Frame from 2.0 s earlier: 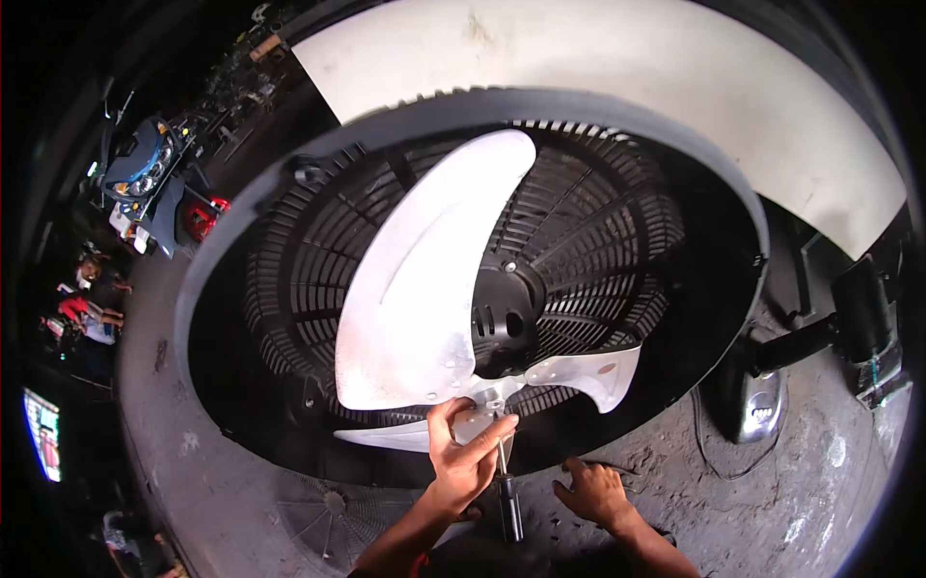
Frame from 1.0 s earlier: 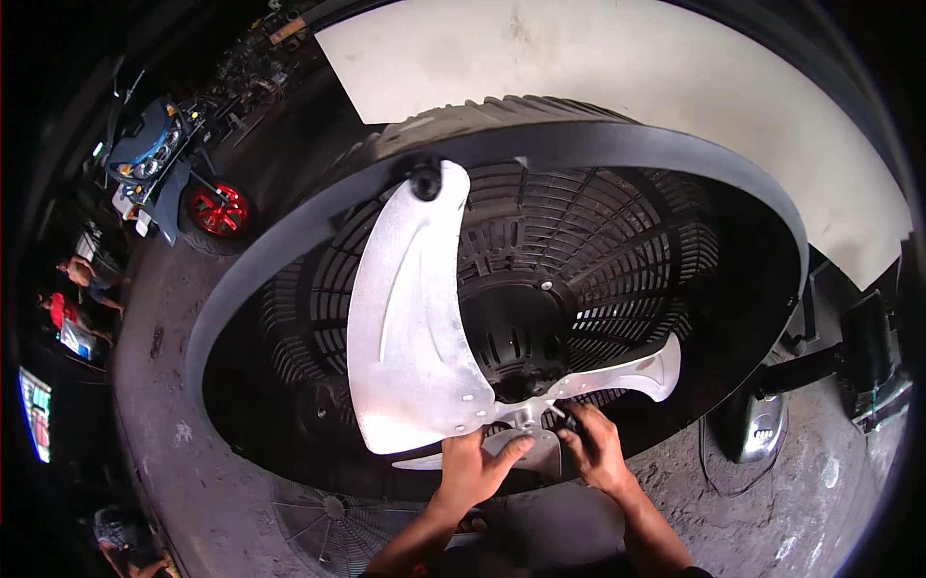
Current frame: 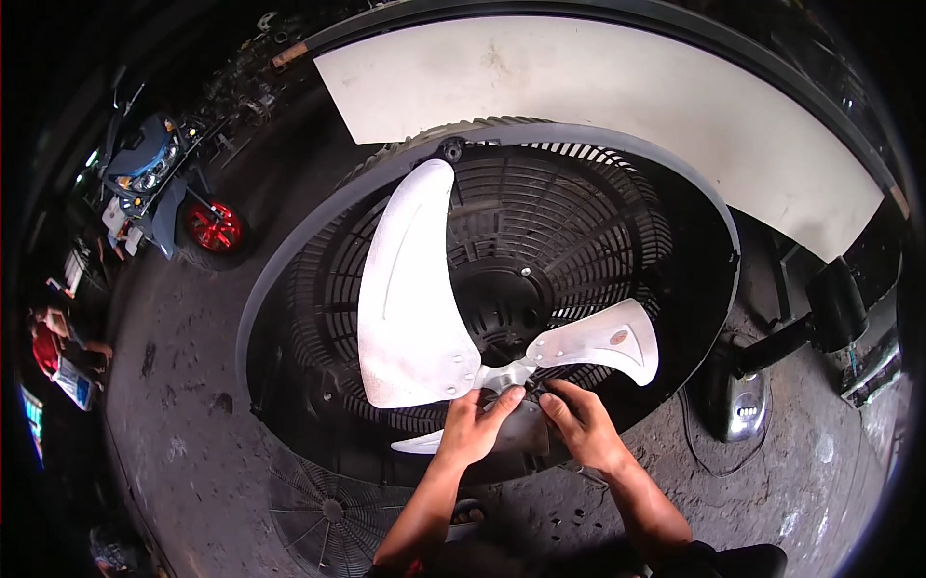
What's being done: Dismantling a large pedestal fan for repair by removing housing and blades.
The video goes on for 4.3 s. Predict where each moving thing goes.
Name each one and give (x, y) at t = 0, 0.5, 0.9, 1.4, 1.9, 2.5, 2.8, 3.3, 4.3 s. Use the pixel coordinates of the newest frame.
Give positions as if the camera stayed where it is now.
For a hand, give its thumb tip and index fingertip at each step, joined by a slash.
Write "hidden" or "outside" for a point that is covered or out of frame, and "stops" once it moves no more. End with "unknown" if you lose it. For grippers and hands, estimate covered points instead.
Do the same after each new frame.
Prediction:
silver three-blade fan propeller: (506, 377) (507, 374) (504, 373) (507, 372) (509, 376) (494, 388) (494, 370) (482, 347) (508, 365)
black-handled screwdriver: (541, 390) (542, 379) (550, 396) (560, 416) (570, 436) (508, 439) (464, 462) (488, 445) (528, 415)
dark-handled pliers: (604, 473) (604, 473) (604, 473) (604, 473) (604, 473) (604, 473) (604, 473) (575, 461) (586, 559)
left hand: (516, 389)/(506, 388) (517, 391)/(501, 399) (514, 390)/(498, 398) (519, 395)/(507, 386) (510, 442)/(493, 410) (492, 439)/(515, 404) (474, 409)/(494, 392) (473, 376)/(485, 363) (502, 386)/(521, 374)
right hand: (544, 400)/(539, 394) (534, 387)/(537, 368) (530, 389)/(539, 362) (537, 388)/(550, 369) (569, 457)/(587, 427) (503, 491)/(516, 450) (596, 496)/(612, 485) (586, 477)/(590, 469) (552, 544)/(582, 534)

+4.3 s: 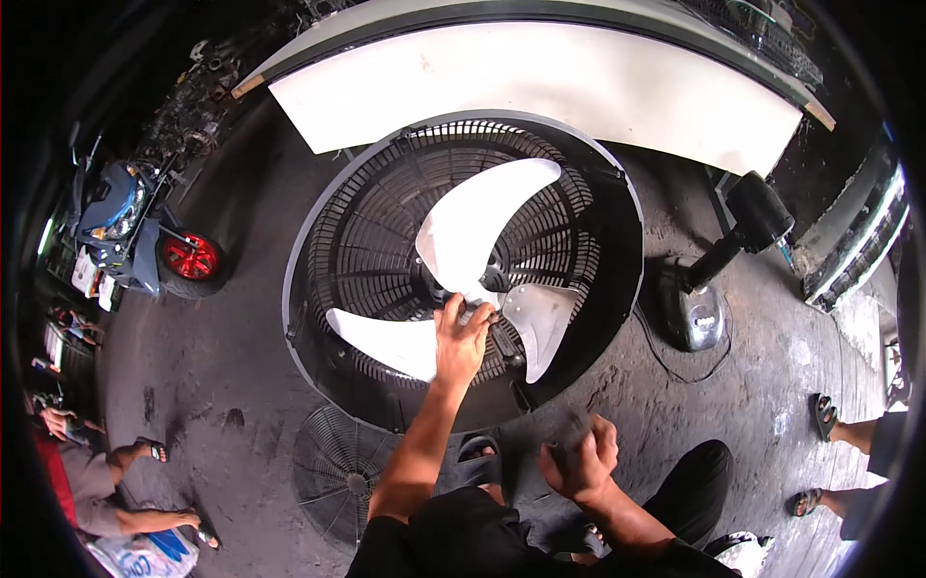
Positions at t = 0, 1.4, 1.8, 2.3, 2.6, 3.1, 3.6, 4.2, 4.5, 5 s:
silver three-blade fan propeller: (477, 303) (486, 358) (609, 370) (671, 365) (682, 374) (786, 376) (773, 379) (735, 402) (716, 379) (728, 380)
black-handled screwdriver: (502, 341) (515, 417) hidden hidden hidden (610, 453) stops
dark-handled pliers: (573, 436) (643, 403) (654, 412) stops
left hand: (477, 323)/(488, 307) (499, 376)/(503, 360) (621, 402)/(627, 390) (682, 392)/(682, 374) (657, 394)/(658, 381) (581, 431)/(576, 421) (598, 444)/(592, 436) (692, 424)/(695, 405) (577, 335)/(569, 348) (464, 292)/(477, 304)
right hand: (544, 433)/(560, 408) (629, 423)/(648, 403) (663, 404)/(658, 400) (670, 413)/(670, 391) (680, 416)/(680, 408) (772, 424)/(773, 411) (757, 426)/(756, 411) (719, 444)/(717, 424) (706, 426)/(704, 409) (713, 426)/(713, 410)

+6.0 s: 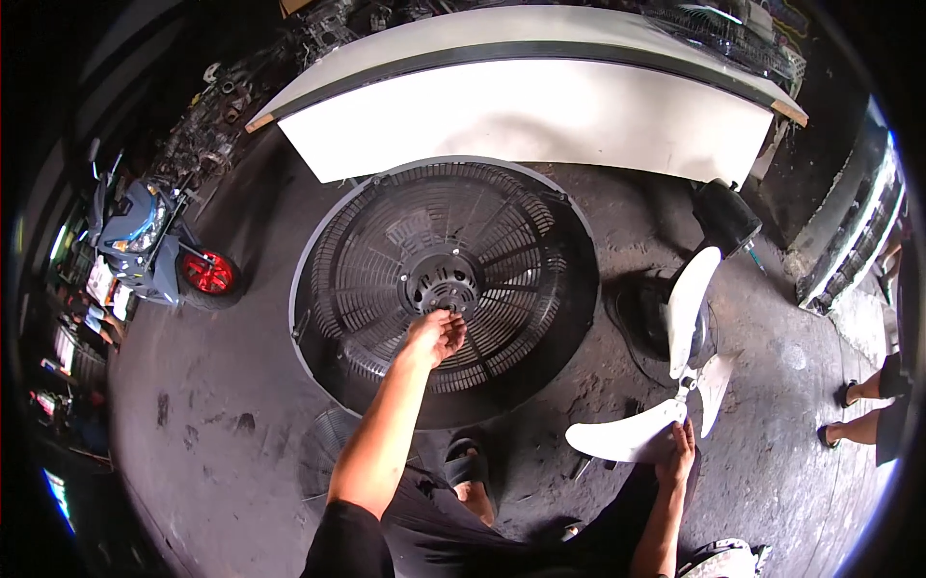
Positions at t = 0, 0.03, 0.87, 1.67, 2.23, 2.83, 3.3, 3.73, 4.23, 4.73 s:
silver three-blade fan propeller: (687, 381) (687, 381) (674, 380) (737, 383) (736, 420) (702, 419) stops
left hand: (447, 309)/(455, 317) (447, 310)/(455, 317) (432, 300)/(438, 311) (441, 303)/(444, 321) (398, 293)/(391, 293) (393, 283)/(384, 284) (400, 277)/(393, 279) (437, 271)/(431, 271) (447, 290)/(440, 285) (457, 321)/(438, 319)
right hand: (676, 426)/(677, 412) (677, 426)/(677, 412) (667, 428)/(667, 418) (723, 430)/(725, 421) (723, 433)/(720, 434) (692, 436)/(695, 437) (711, 431)/(722, 433) (691, 398)/(710, 386) (676, 406)/(686, 392) (671, 397)/(672, 390)

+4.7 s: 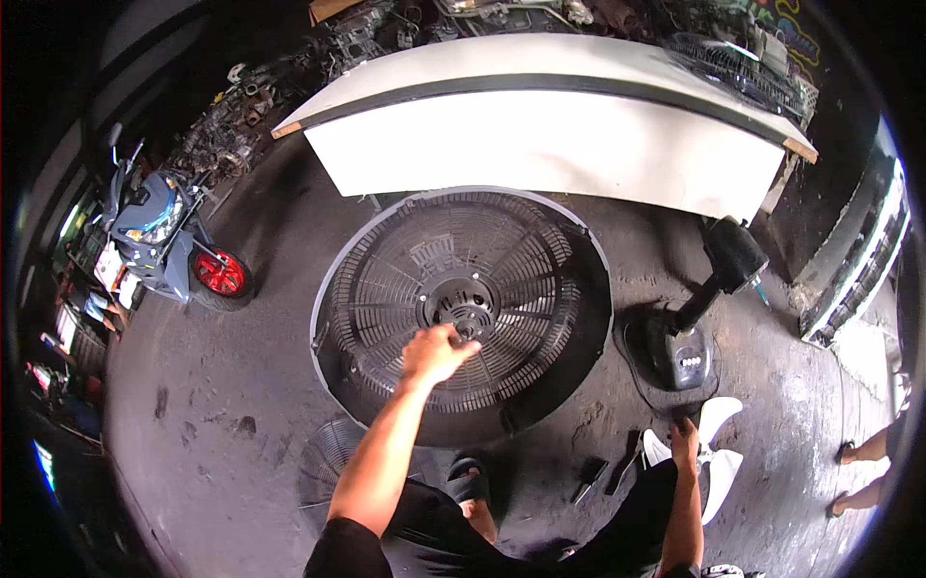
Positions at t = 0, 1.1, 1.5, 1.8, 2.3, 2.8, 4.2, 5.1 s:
left hand: (473, 344)/(454, 340) (475, 333)/(459, 333) (476, 327)/(461, 334) (473, 327)/(459, 329) (471, 328)/(456, 330) (461, 321)/(454, 336) (452, 330)/(446, 299) (451, 321)/(457, 292)

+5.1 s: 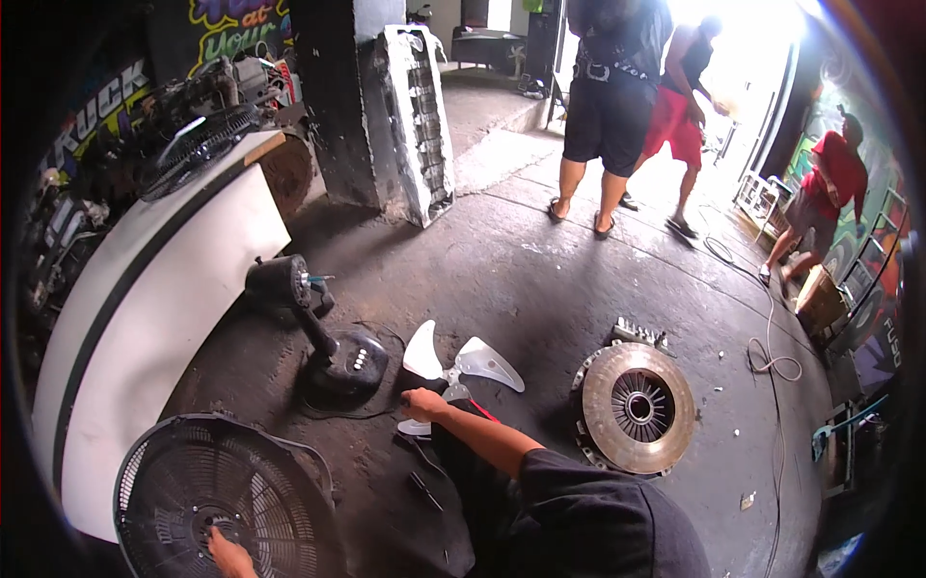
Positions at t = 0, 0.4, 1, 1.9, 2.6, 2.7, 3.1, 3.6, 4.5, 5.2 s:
left hand: (229, 545)/(209, 527) (236, 552)/(214, 538) (226, 537)/(207, 525) (230, 538)/(212, 531) (223, 539)/(203, 531) (225, 537)/(203, 531) (233, 546)/(213, 535) (234, 548)/(214, 535) (233, 540)/(223, 534) (234, 545)/(220, 542)
right hand: (402, 411)/(401, 399) (393, 420)/(393, 414) (389, 421)/(388, 413) (396, 419)/(397, 407) (398, 418)/(398, 410) (396, 416)/(398, 408) (398, 416)/(399, 407) (400, 415)/(400, 406) (403, 411)/(403, 401) (398, 419)/(397, 410)

